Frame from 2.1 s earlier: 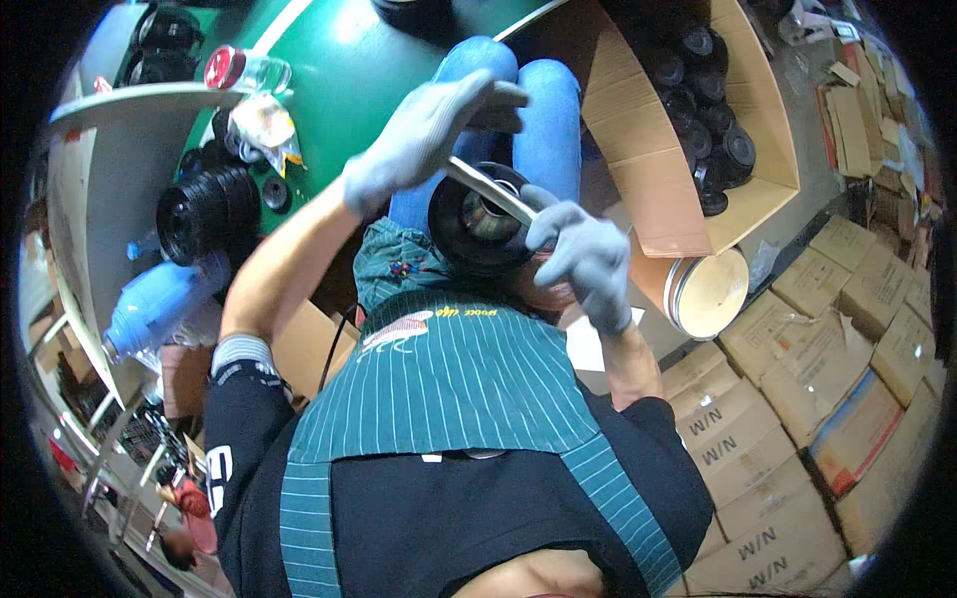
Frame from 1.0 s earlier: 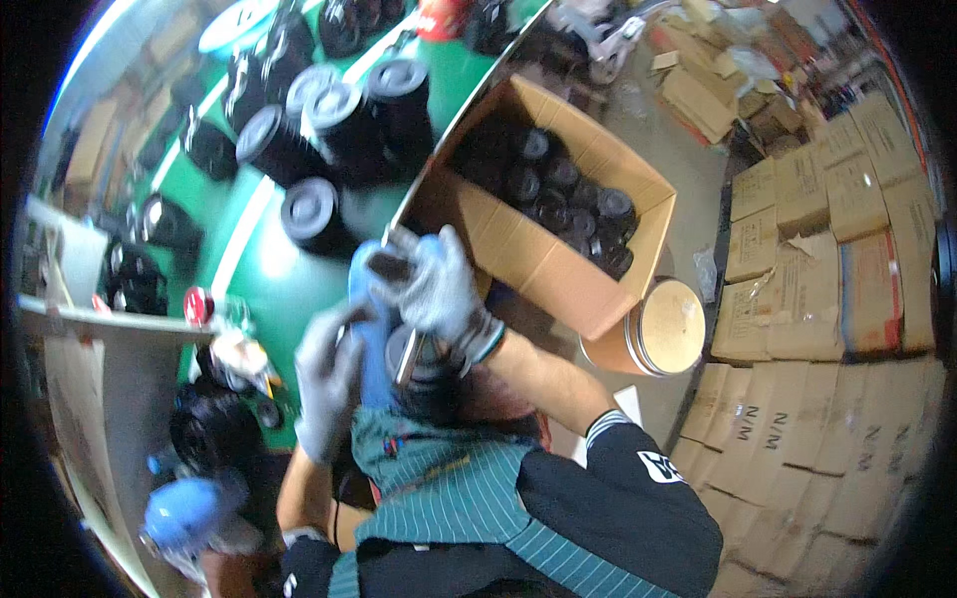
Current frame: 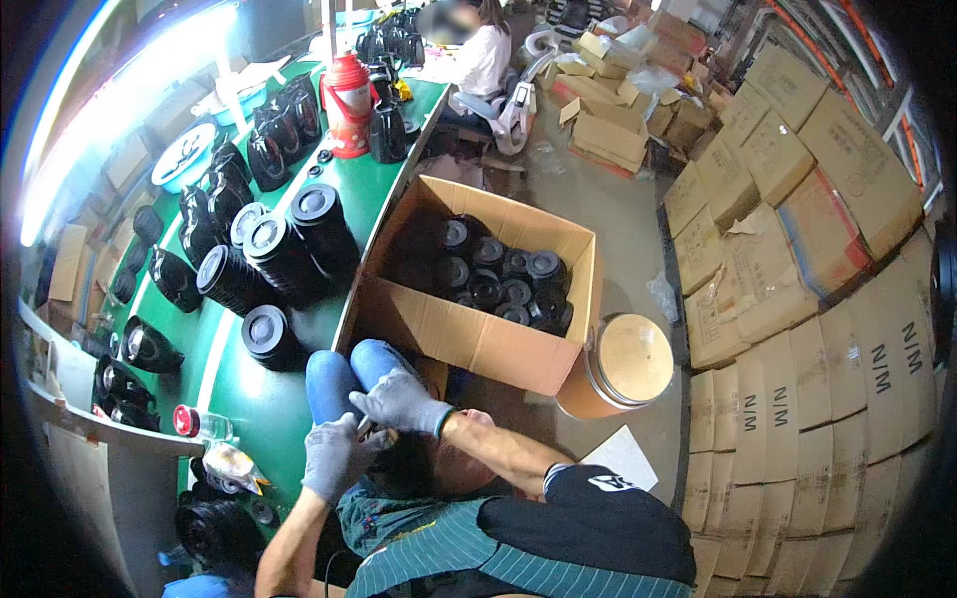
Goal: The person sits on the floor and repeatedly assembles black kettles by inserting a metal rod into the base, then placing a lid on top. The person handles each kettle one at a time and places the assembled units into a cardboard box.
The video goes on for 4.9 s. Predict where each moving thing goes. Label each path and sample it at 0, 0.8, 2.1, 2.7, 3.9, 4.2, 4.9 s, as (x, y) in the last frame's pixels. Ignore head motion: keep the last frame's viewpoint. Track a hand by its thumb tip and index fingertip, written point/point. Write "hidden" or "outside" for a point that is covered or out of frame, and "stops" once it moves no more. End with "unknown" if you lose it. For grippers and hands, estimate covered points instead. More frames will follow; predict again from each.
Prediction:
metal T-handle socket wrench: (366, 429) (255, 436) stops
black kettle with base: (398, 460) (382, 455) (208, 362) (184, 285) (191, 297) stops
glossy black kettle shell: (151, 345) (151, 345) (151, 345) (151, 345) (185, 368) (303, 448) (318, 445)
silver glass flask liner: hidden hidden (137, 329) (137, 329) (179, 362) (293, 437) hidden
left hand: (386, 437)/(352, 438) (268, 446)/(257, 447) (222, 410)/(190, 397) (192, 292)/(177, 276) (180, 415)/(175, 398) (289, 485)/(287, 464) (296, 462)/(289, 444)
right hand: (362, 403)/(362, 399) (397, 487)/(384, 425) (369, 358)/(340, 381) (402, 353)/(366, 378) (286, 398)/(246, 344) (356, 462)/(321, 440) (360, 432)/(354, 419)

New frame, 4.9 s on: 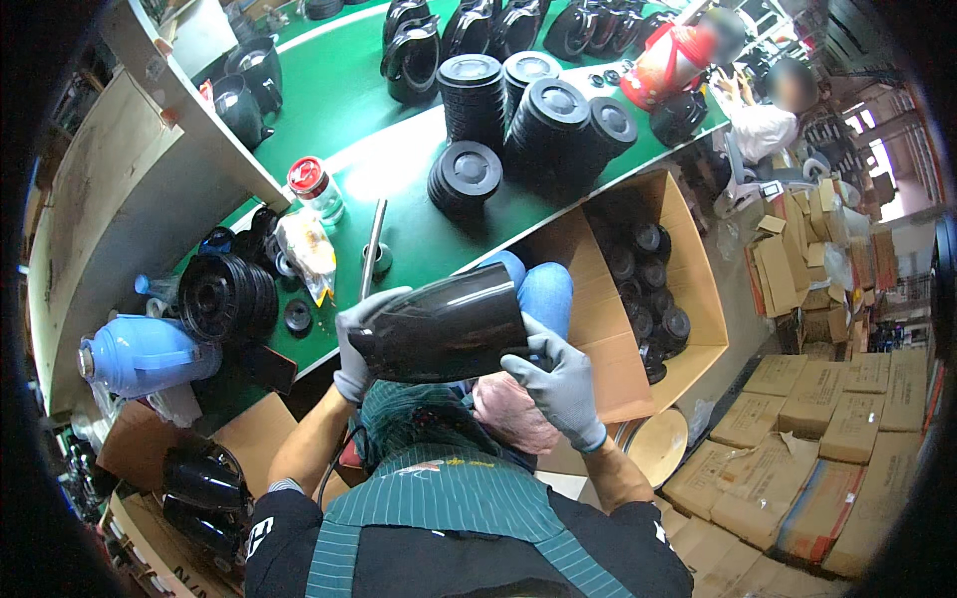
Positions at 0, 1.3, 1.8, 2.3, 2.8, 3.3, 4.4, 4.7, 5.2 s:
glossy black kettle shell: (444, 326) (432, 343) (454, 349) (454, 350) (459, 364) (473, 367) (469, 350) (528, 368) (528, 362)
round black base lid: (471, 169) (493, 339) (544, 354) (545, 354) (551, 369) (563, 361) (560, 344) hidden hidden
left hand: (399, 317)/(402, 291) (411, 373)/(433, 344) (384, 313)/(396, 295) (387, 315)/(413, 304) (401, 326)/(420, 313) (417, 344)/(430, 312) (408, 320)/(420, 283) (485, 382)/(496, 303) (518, 452)/(511, 393)
right hand: (512, 360)/(512, 341) (484, 419)/(484, 331) (549, 384)/(570, 311) (556, 405)/(567, 312) (554, 407)/(570, 306) (576, 327)/(552, 289) (576, 353)/(553, 306) (597, 361)/(557, 319) (516, 384)/(576, 339)

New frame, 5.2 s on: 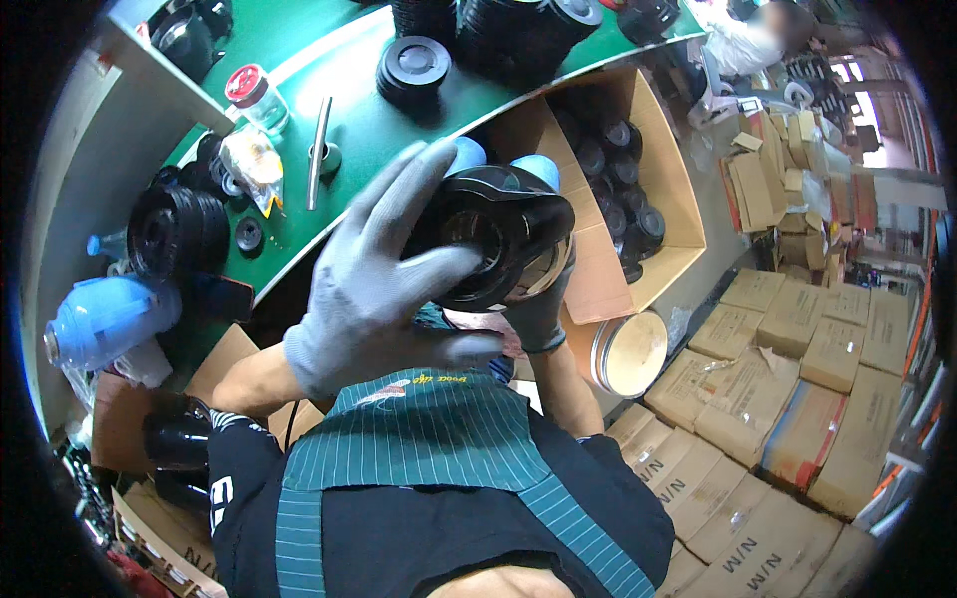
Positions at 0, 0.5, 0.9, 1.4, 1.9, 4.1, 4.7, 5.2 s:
metal T-handle socket wrench: (320, 154) (320, 154) (320, 154) (320, 154) (320, 154) (333, 144) (492, 208) (507, 195)
glossy black kettle shell: (490, 236) (486, 242) (515, 282) (511, 292) (489, 249) (483, 269) (491, 267) (518, 265)
round black base lid: hidden hidden hidden hidden (594, 251) (494, 228) (494, 242) (517, 250)
silver glass flask liner: (473, 242) (479, 240) (507, 279) (501, 292) hidden hidden hidden hidden
left hand: (484, 337)/(468, 261) (475, 321)/(443, 250) (478, 337)/(466, 290) (485, 368)/(522, 244) (367, 181)/(425, 204) (366, 181)/(347, 151) (457, 230)/(477, 190) (513, 272)/(522, 185)
right hand: (482, 273)/(545, 219) (517, 284)/(559, 231) (558, 270)/(539, 228) (569, 255)/(538, 227) (573, 305)/(590, 201) (500, 249)/(513, 214) (558, 251)/(540, 209) (497, 146)/(465, 126)

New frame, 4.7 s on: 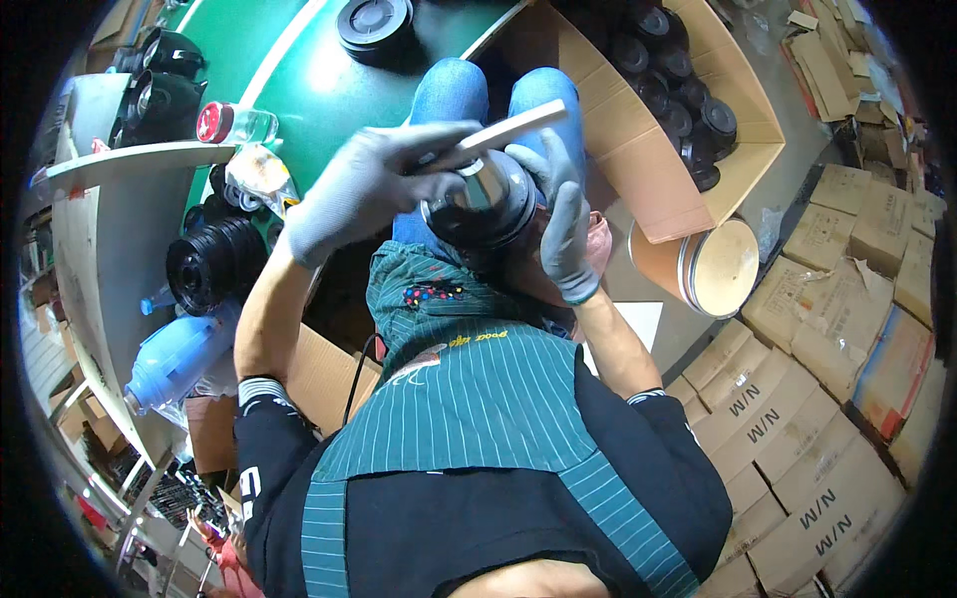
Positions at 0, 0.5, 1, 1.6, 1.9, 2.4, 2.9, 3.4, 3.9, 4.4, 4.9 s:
metal T-handle socket wrench: (481, 149) (484, 133) (317, 128) (311, 140) stops
glossy black kettle shell: (483, 224) (516, 215) (516, 215) (469, 233) (461, 237) (486, 212) (454, 228) (488, 216) (475, 192) (300, 223) (225, 139)
round black base lid: (480, 194) (511, 196) (511, 196) (468, 189) (457, 192) (464, 178) (322, 189) (367, 120) (364, 129) stops
silver glass flask liner: hidden hidden hidden hidden hidden hidden (463, 201) (499, 197) (526, 188) (548, 181) (542, 170)
left hand: (446, 187)/(460, 134) (520, 220)/(490, 118) (320, 147)/(295, 129) (370, 137)/(426, 115) (345, 163)/(384, 131) (465, 212)/(473, 152) (286, 207)/(311, 171) (331, 125)/(361, 109) (467, 290)/(424, 240) (268, 272)/(227, 252) (256, 167)/(201, 167)
right hand: (573, 182)/(548, 131) (466, 77)/(424, 69) (615, 130)/(557, 105) (566, 117)/(478, 119) (570, 130)/(510, 110) (556, 116)/(490, 128) (497, 261)/(459, 218) (527, 268)/(503, 228) (544, 213)/(548, 168) (566, 187)/(534, 154) (538, 181)/(519, 155)

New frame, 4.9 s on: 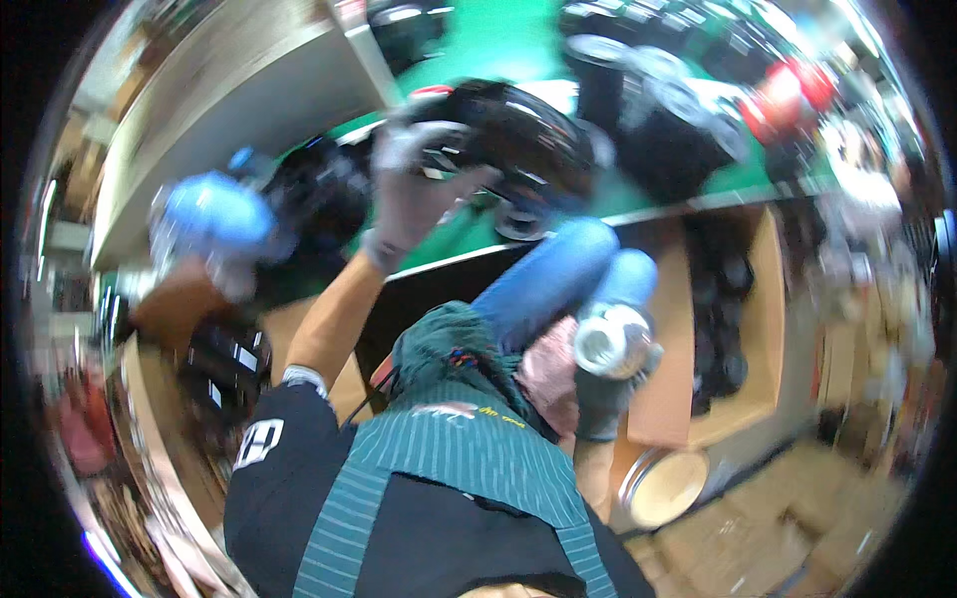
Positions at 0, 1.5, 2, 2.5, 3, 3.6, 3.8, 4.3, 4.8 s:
glossy black kettle shell: (508, 147) (175, 326) stops
silver glass flask liner: (612, 341) (337, 355) (227, 479) (232, 463) (228, 448) hidden hidden hidden hidden
left hand: (486, 178)/(462, 134) (347, 415)/(316, 390) (232, 497)/(231, 499) (238, 464)/(233, 467) (226, 451)/(225, 457) (231, 429)/(218, 428) (252, 347)/(244, 332) (464, 28)/(456, 14) outside
right hand: (601, 345)/(608, 320) (372, 314)/(357, 304) (432, 289)/(402, 298) (458, 284)/(422, 293) (440, 284)/(411, 296) (481, 301)/(452, 303) (491, 295)/(454, 296) (647, 366)/(612, 351) (639, 373)/(605, 346)

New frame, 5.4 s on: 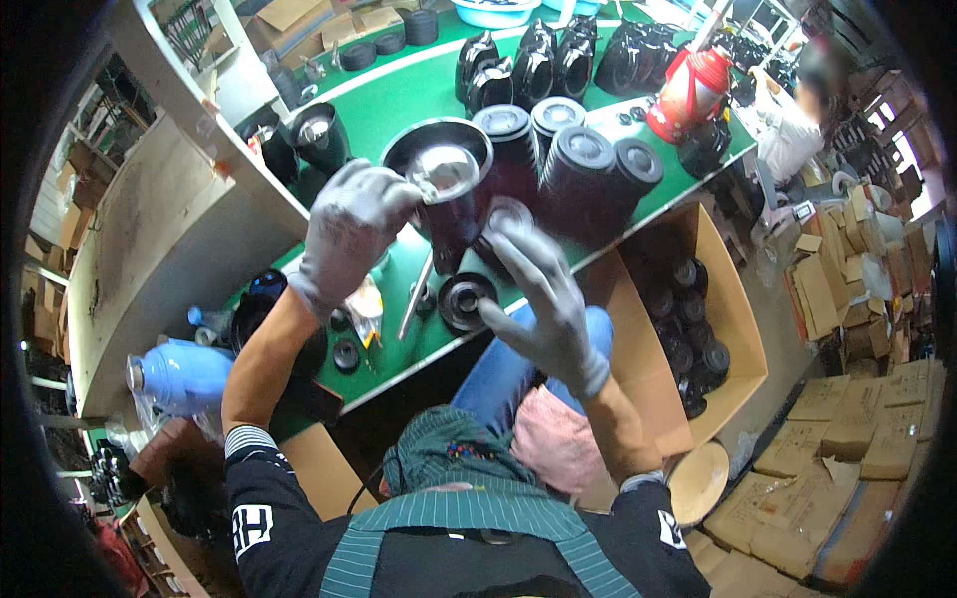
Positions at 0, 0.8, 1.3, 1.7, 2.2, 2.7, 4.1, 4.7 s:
round black base lid: (467, 302) (467, 302) (464, 302) (486, 354) (530, 387) (550, 391) (558, 399) (561, 399)
glossy black kettle with liner: (443, 187) (447, 415) (419, 393) (437, 395) (466, 393) (479, 400) stops
left hand: (402, 211)/(405, 197) (434, 436)/(446, 400) (399, 407)/(388, 378) (400, 397)/(421, 384) (409, 373)/(447, 380) (431, 389)/(441, 365) (427, 384)/(435, 357) (430, 360)/(433, 326)
right hand: (489, 308)/(494, 249) (498, 474)/(484, 452) (467, 306)/(499, 269) (484, 384)/(503, 344) (530, 427)/(542, 406) (557, 381)/(541, 362) (556, 448)/(564, 353) (571, 419)/(571, 351)

